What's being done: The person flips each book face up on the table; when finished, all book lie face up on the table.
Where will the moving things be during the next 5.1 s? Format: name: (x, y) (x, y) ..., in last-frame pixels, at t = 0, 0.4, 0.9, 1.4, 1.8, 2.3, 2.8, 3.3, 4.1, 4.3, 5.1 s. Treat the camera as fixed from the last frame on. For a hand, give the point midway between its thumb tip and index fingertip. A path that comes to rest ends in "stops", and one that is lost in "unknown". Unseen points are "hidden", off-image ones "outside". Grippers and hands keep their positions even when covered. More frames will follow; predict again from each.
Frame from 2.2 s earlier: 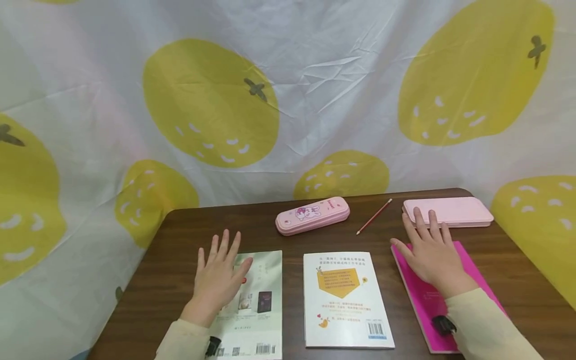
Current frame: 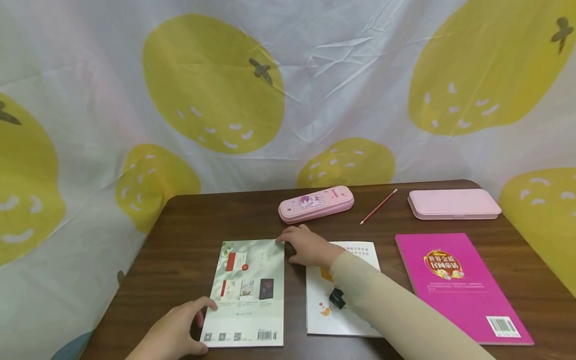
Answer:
white and pale green magazine: (248, 290) (248, 291) (246, 292) (242, 290) (240, 277) (236, 263) (228, 249) (233, 257) (240, 283) stops
left hand: (221, 321) (221, 322) (220, 323) (217, 324) (211, 319) (197, 289) (175, 272) (177, 266) (198, 291) (200, 293) (204, 262)
right hand: (286, 247) (284, 250) (283, 247) (284, 244) (286, 237) (291, 232) (289, 221) (289, 231) (289, 254) (289, 255) (280, 303)

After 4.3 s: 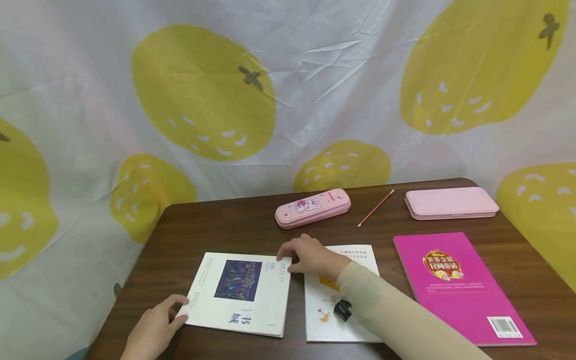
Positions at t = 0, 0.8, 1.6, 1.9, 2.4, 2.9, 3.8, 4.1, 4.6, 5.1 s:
left hand: (197, 303) (201, 271) (222, 263) (220, 265) (213, 275) (210, 283) (199, 303) (201, 311) (211, 321) (210, 323)
right hand: (286, 261) (279, 310) (278, 319) (282, 311) (291, 287) (292, 279) (287, 260) (288, 253) (285, 250) (281, 250)

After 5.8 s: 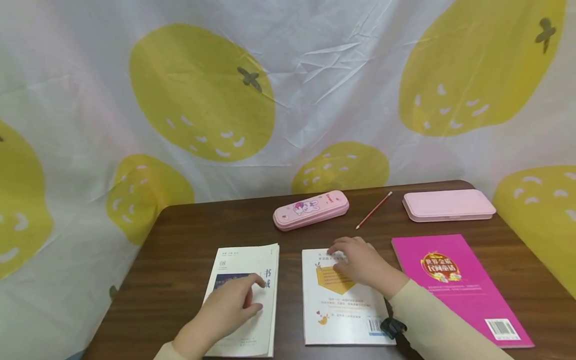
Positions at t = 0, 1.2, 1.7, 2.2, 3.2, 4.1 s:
white children's book with orange bear: (344, 293) (344, 293) (345, 295) (344, 292) (327, 263) (331, 255)
left hand: (267, 291) (315, 323) (313, 325) (311, 324) (279, 283) (280, 266)
right hand: (331, 254) (365, 260) (368, 258) (368, 253) (373, 238) (383, 237)

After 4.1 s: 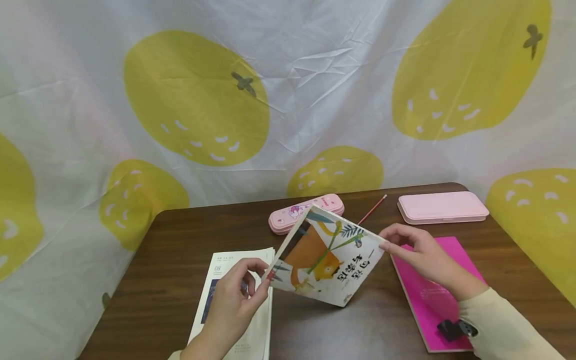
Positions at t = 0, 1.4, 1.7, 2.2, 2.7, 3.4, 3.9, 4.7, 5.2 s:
white children's book with orange bear: (326, 258) (338, 299) (339, 299) (338, 299) (338, 299) (338, 298) (339, 296) (334, 296) (333, 296)
left hand: (275, 270) (298, 312) (301, 315) (303, 315) (296, 272) (299, 269) (297, 274) (291, 297) (290, 308)
right hand: (378, 239) (370, 269) (368, 268) (369, 268) (373, 292) (377, 318) (379, 308) (376, 278) (369, 265)

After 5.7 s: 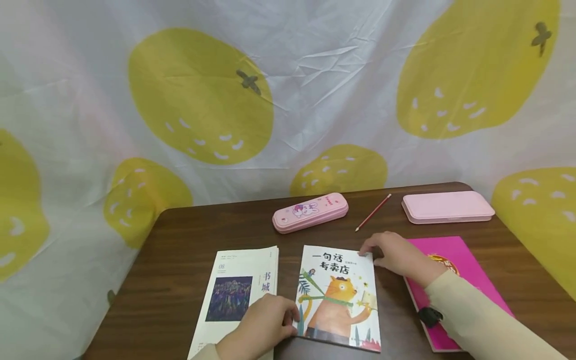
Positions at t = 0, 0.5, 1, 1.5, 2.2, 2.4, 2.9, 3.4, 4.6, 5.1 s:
magenta book: (456, 290) (456, 290) (456, 290) (456, 290) (456, 290) (456, 290) (456, 290) (458, 291) (450, 285) (446, 274)
left hand: (300, 319) (305, 323) (309, 317) (343, 303) (401, 316) (411, 319) (428, 327) (428, 326) (408, 318) (396, 301)
right hand: (365, 254) (361, 250) (369, 257) (407, 246) (450, 246) (455, 246) (455, 250) (456, 249) (461, 245) (465, 238)

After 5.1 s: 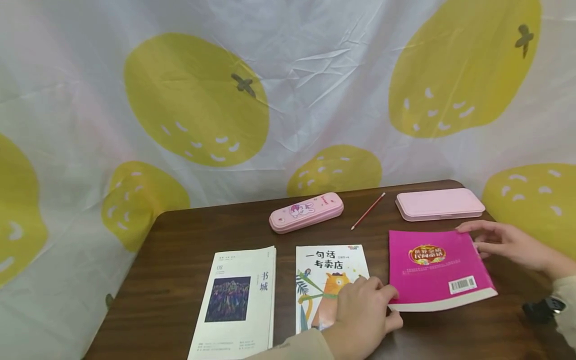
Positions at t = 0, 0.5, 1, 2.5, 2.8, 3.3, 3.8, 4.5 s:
magenta book: (438, 269) (440, 253) (439, 247) (437, 277) stops
left hand: (391, 296) (395, 282) (397, 270) (392, 293) (393, 294) (376, 260) (379, 252) (379, 252)
right hand: (457, 234) (467, 215) (467, 214) (451, 248) (450, 248) (463, 262) (479, 281) (486, 292)

